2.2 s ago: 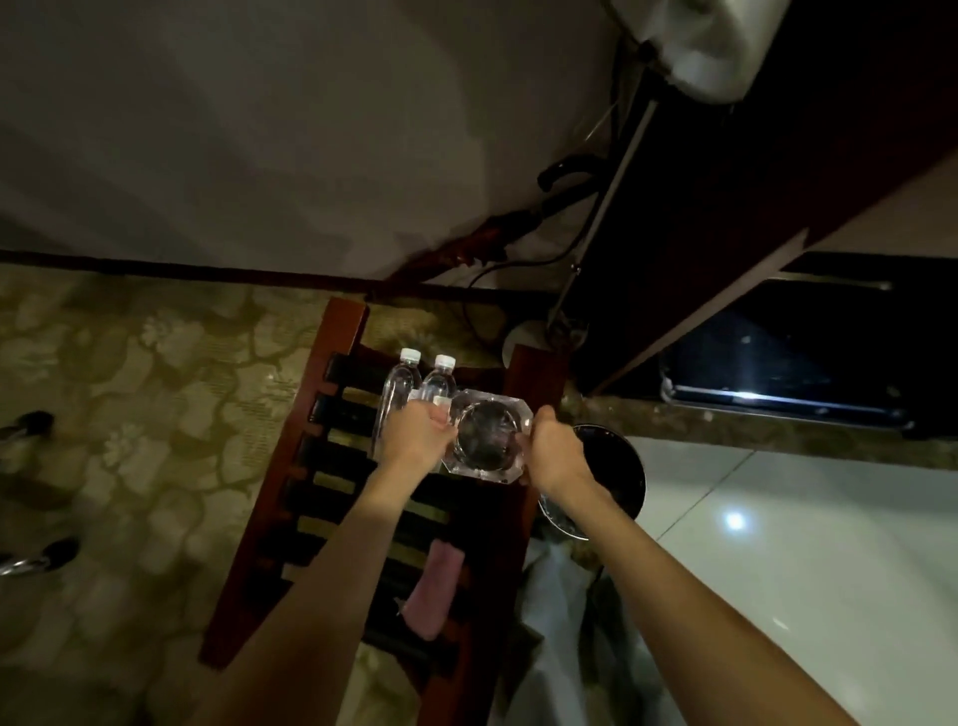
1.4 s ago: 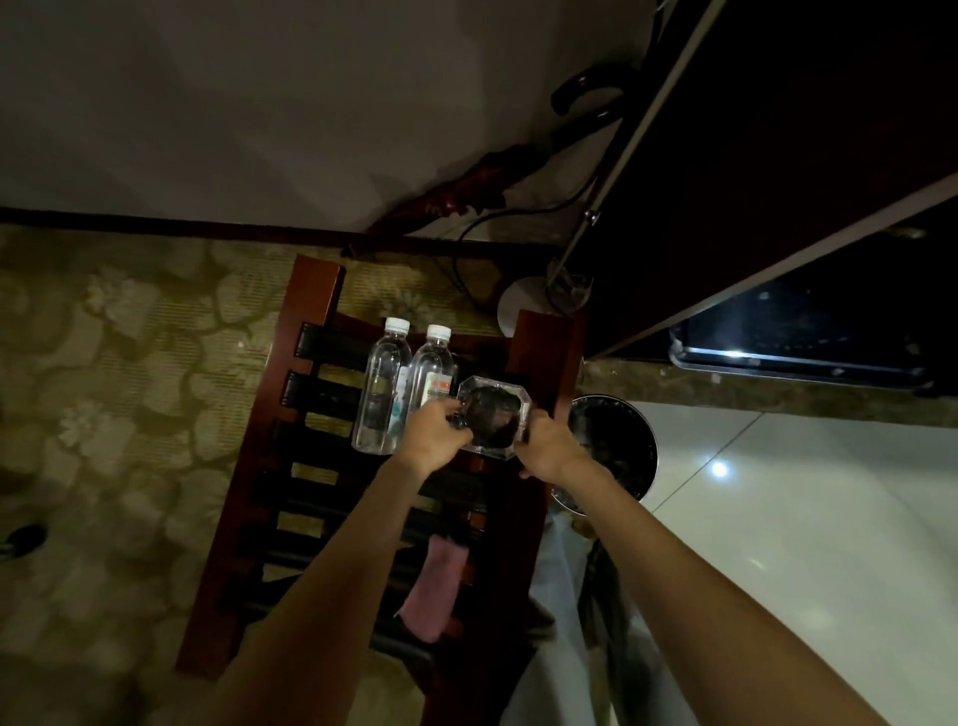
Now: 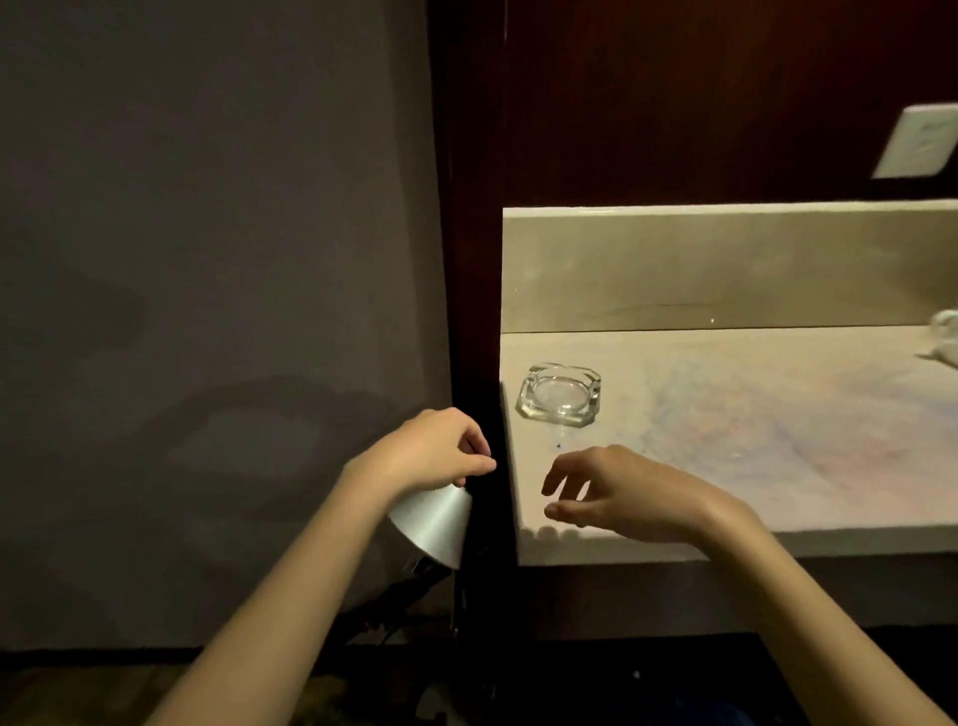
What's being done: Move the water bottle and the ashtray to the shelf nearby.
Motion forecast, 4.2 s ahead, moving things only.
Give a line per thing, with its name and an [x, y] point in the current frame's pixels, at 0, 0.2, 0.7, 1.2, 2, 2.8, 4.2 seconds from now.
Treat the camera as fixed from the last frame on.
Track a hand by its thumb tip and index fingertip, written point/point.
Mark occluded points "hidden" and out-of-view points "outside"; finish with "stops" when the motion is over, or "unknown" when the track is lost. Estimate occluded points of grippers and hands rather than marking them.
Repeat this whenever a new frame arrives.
square glass ashtray: [560, 394] [560, 394] [559, 394] [564, 387] [422, 540] outside outside
left hand: [497, 464]/[492, 464] [532, 410]/[527, 416] [538, 378]/[523, 395] [540, 377]/[533, 389] [380, 535]/[370, 547] outside outside
right hand: [540, 506]/[540, 497] [587, 446]/[589, 447] [590, 382]/[605, 406] [586, 381]/[605, 392] [456, 524]/[482, 543] outside outside

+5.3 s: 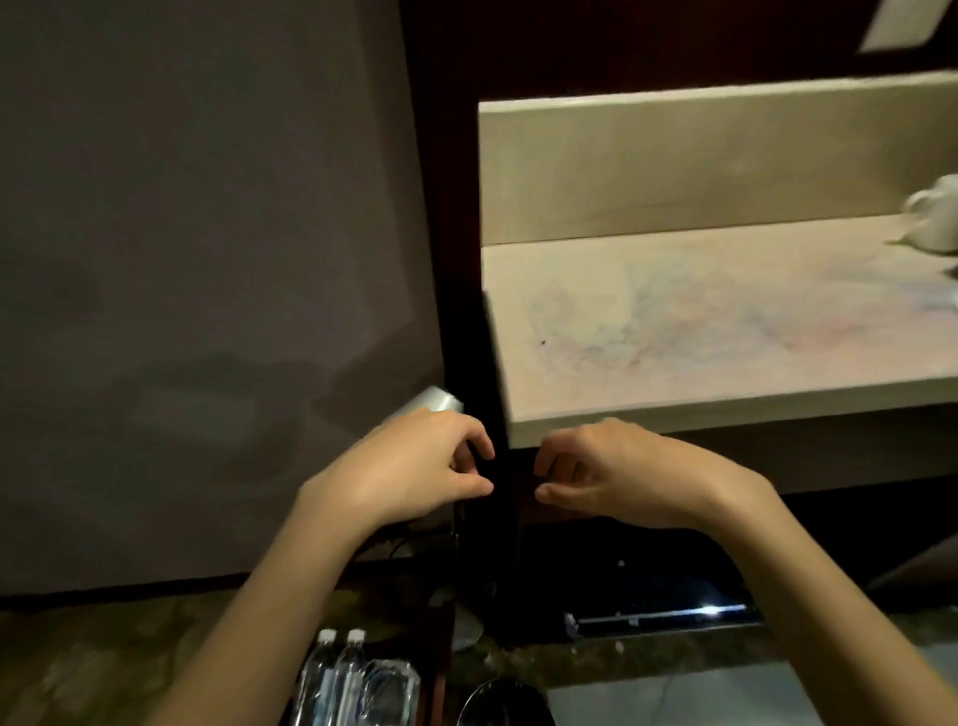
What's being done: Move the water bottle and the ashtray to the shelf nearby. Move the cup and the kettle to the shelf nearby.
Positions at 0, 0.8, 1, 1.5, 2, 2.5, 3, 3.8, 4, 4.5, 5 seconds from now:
white ceramic cup: [937, 214] [937, 214] [937, 214] [937, 214] [950, 209] [886, 223] [826, 291] [515, 498] [400, 549] [265, 650] [237, 720]
white cup lid: hidden outside outside outside outside outside outside [622, 525] [497, 587] [356, 687] outside
left hand: [497, 485]/[498, 459] [905, 368]/[886, 352] [935, 327]/[919, 314] [900, 227]/[888, 221] [926, 200]/[913, 211] [857, 208]/[854, 216] [781, 286]/[790, 306] [469, 527]/[473, 559] [346, 585]/[348, 614] [226, 702]/[241, 712] outside
right hand: [530, 490]/[534, 473] outside outside outside outside outside [957, 331]/outside [605, 499]/[612, 497] [486, 561]/[499, 560] [354, 672]/[361, 660] outside

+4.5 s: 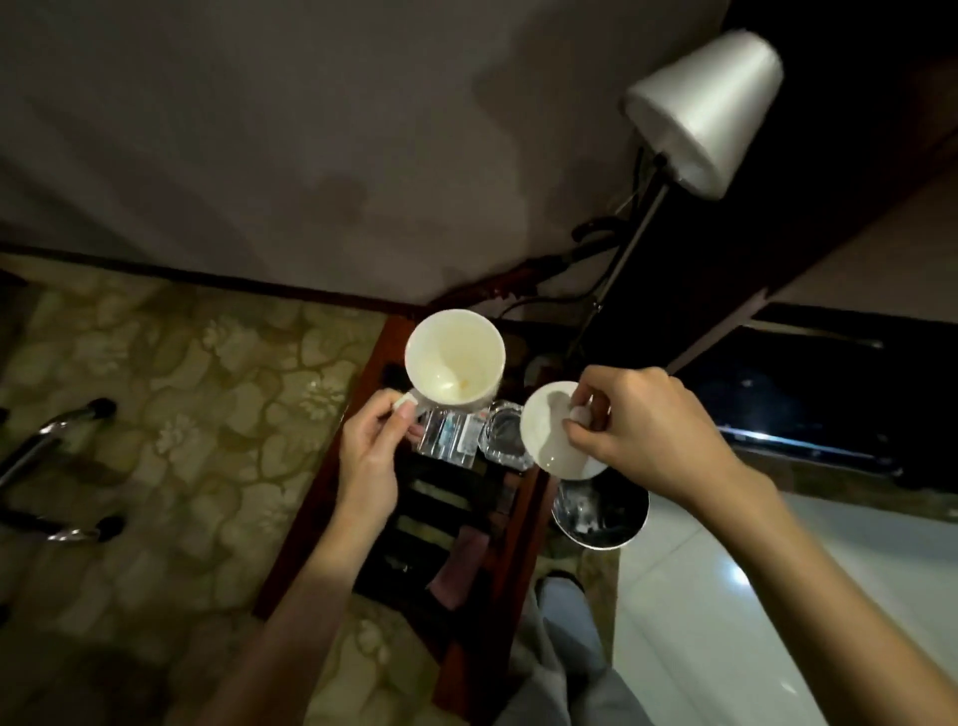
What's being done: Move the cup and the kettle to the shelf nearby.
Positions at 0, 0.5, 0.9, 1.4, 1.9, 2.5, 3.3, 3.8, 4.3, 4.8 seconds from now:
white ceramic cup: [454, 361] [385, 414] [384, 410] [391, 411] stops
white cup lid: [564, 430] [491, 475] [483, 493] stops
left hand: [412, 402]/[428, 416] [375, 445]/[385, 453] [379, 440]/[389, 443] [384, 441]/[390, 438] [385, 430]/[387, 422] [507, 406]/[502, 398] outside unknown
right hand: [565, 414]/[571, 403] [488, 468]/[494, 460] [480, 486]/[485, 478] [476, 487]/[484, 466] [489, 475]/[495, 457] [557, 427]/[563, 408] unknown

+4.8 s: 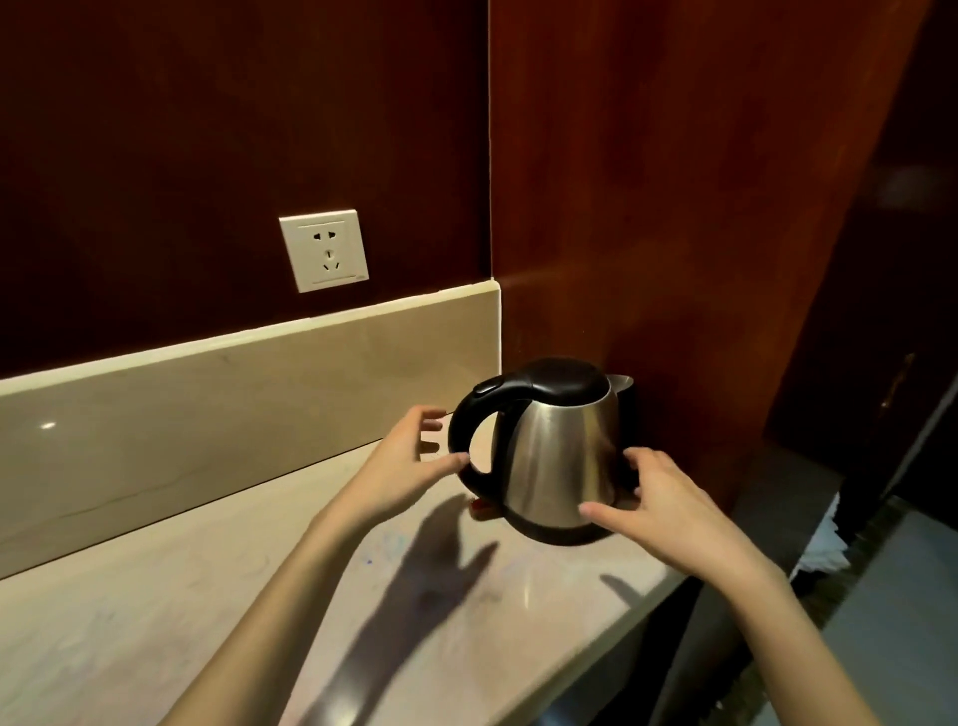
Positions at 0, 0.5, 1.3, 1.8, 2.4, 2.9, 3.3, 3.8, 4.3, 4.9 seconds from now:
steel electric kettle: [554, 449] [550, 449] [172, 675] hidden hidden hidden hidden hidden hidden hidden
left hand: [467, 453]/[448, 413] [470, 438]/[469, 420] outside unknown
right hand: [575, 505]/[618, 440] [552, 487]/[599, 413] outside/[293, 557] unknown

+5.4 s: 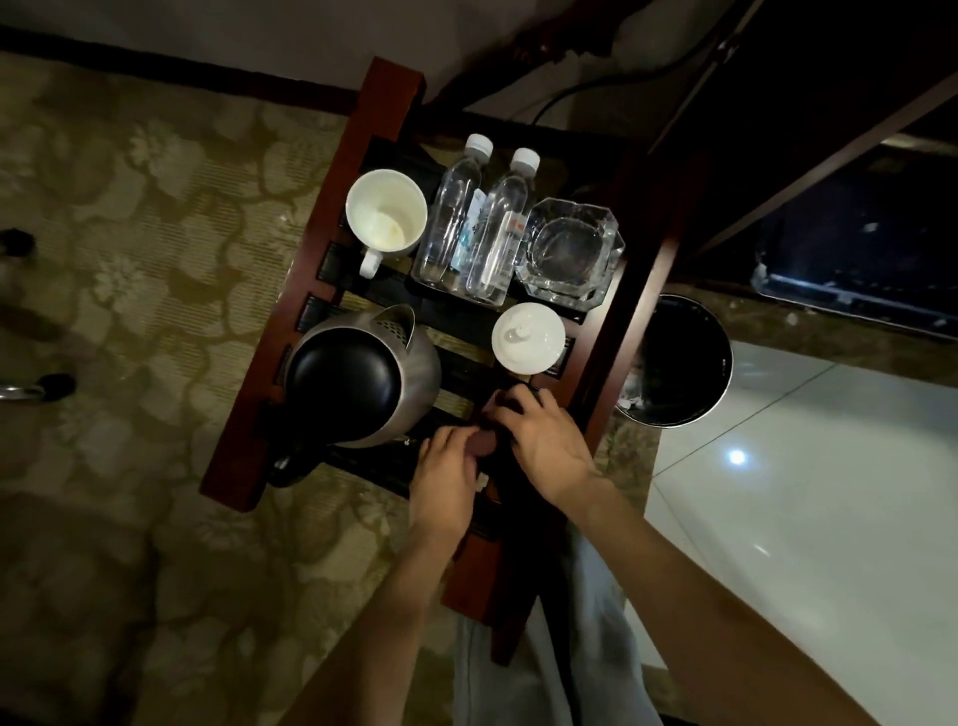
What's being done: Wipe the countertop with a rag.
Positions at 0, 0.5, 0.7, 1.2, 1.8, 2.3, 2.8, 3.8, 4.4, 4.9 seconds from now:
purple rag: [486, 434] [552, 404] [653, 289] hidden hidden hidden hidden hidden hidden hidden
left hand: [469, 457]/[473, 428] [510, 415]/[522, 385] [569, 303]/[605, 246] unknown
right hand: [515, 432]/[488, 400] [612, 396]/[599, 376] [768, 292]/[750, 252] unknown

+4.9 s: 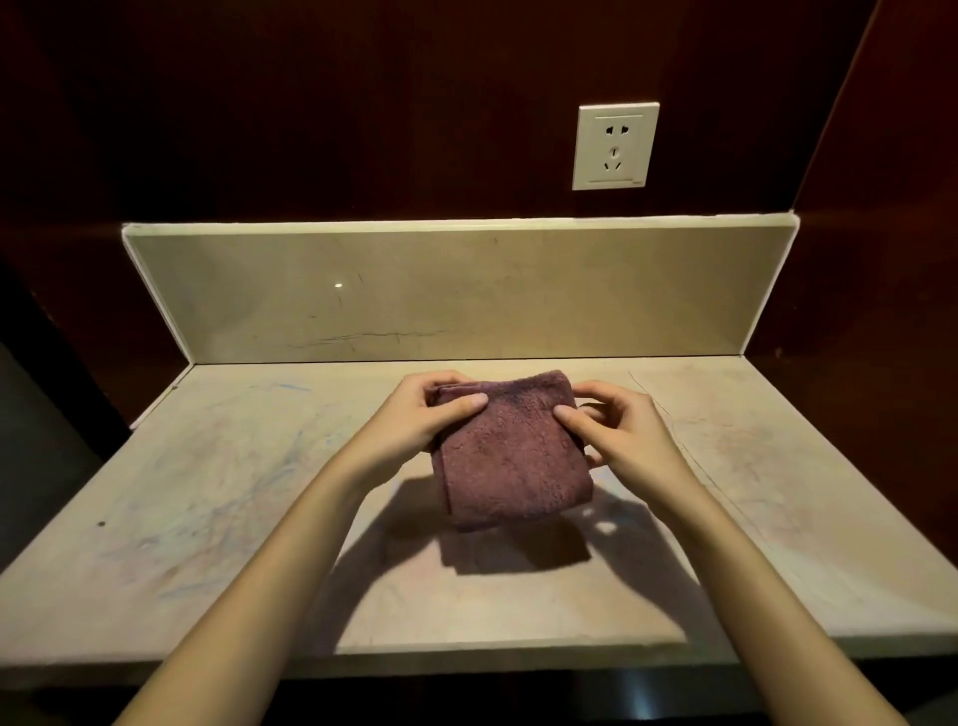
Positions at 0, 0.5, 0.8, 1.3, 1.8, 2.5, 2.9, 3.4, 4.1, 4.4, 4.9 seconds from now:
purple rag: [509, 451] [518, 474] [512, 477] [517, 462] [518, 468] [524, 461] [516, 361] [517, 473] [589, 522] [705, 561] [830, 573]
left hand: [488, 399]/[488, 402] [508, 520]/[500, 469] [475, 470]/[455, 437] [474, 433]/[476, 415] [492, 475]/[482, 424] [471, 460]/[486, 456] [459, 374]/[463, 365] [481, 461]/[489, 437] [565, 534]/[584, 484] [686, 573]/[697, 516] [829, 596]/[813, 531]
right hand: [557, 408]/[547, 398] [564, 519]/[545, 476] [556, 452]/[559, 444] [561, 420]/[551, 417] [554, 465]/[549, 437] [563, 464]/[548, 459] [568, 353]/[555, 335] [565, 445]/[557, 438] [618, 529]/[605, 473] [739, 568]/[716, 506] [839, 570]/[825, 508]

